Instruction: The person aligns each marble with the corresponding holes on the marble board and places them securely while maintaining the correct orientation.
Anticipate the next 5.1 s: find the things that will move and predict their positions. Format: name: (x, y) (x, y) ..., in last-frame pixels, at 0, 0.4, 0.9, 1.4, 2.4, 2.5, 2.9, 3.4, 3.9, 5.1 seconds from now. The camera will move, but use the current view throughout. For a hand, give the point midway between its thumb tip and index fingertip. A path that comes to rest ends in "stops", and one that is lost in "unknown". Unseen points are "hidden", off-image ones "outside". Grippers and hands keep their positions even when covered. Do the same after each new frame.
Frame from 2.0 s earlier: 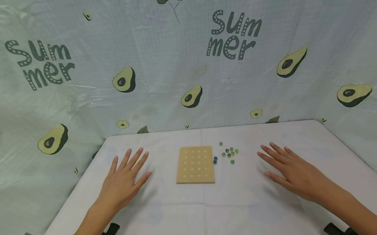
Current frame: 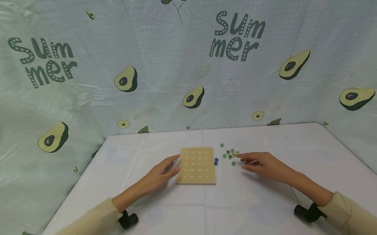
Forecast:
green glass marble: (233, 163) (233, 163) (233, 163) (233, 162) (234, 162) (232, 161) (226, 155) (222, 156) (216, 152) (190, 146)
right hand: (237, 162) (233, 161) (232, 163) (231, 164) (231, 163) (231, 162) (225, 156) (220, 156) (214, 153) (188, 146)

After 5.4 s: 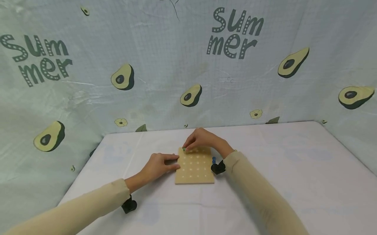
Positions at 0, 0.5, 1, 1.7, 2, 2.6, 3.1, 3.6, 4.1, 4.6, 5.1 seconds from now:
yellow-green glass marble: (234, 151) (234, 151) (234, 151) (234, 151) (234, 151) (234, 151) (235, 151) (237, 148) (234, 147) (224, 147) (215, 148)
right hand: (182, 149) (182, 151) (182, 152) (218, 142) (233, 148) (233, 152) (233, 152) (235, 149) (232, 148) (223, 148) (213, 149)

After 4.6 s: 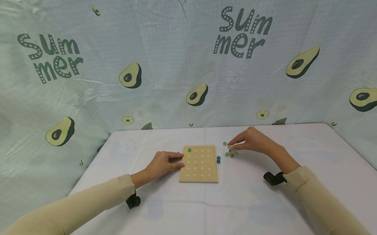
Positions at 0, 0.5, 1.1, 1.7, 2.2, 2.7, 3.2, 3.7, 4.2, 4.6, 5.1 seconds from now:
yellow-green glass marble: (229, 147) (220, 148) (212, 147) (198, 147) (195, 147) stops
right hand: (228, 148) (218, 149) (210, 149) (196, 148) (192, 148) (193, 149) (196, 146) (222, 144) (227, 141) (224, 143) (223, 144)

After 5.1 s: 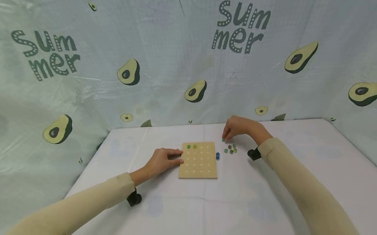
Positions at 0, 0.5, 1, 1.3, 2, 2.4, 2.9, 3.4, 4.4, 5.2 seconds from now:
green glass marble: (224, 140) (224, 139) (223, 139) (223, 138) (217, 136) (213, 138) (210, 139) (203, 140) (200, 143) (201, 146)
right hand: (222, 141) (221, 140) (221, 140) (221, 139) (215, 138) (211, 139) (208, 140) (201, 142) (198, 144) (198, 145)

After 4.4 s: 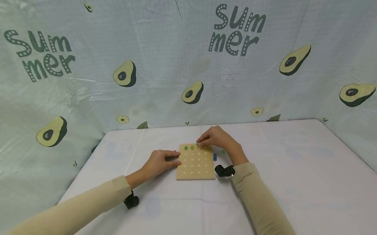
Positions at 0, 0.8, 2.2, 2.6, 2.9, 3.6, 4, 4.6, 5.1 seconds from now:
right hand: (196, 145) (196, 146) (196, 147) (197, 147) (204, 149) (214, 156) (213, 156) (213, 155) (212, 150)

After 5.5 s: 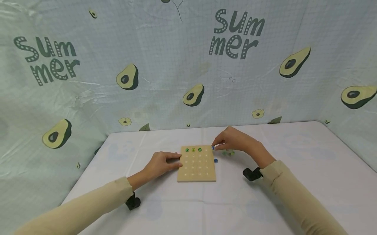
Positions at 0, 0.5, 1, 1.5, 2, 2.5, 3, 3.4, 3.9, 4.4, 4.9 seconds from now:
blue glass marble: (213, 148) (208, 146) (206, 146) (205, 147) stops
right hand: (212, 150) (206, 148) (204, 147) (203, 148) (203, 149) (204, 149) (212, 155) (215, 159) (215, 161) stops

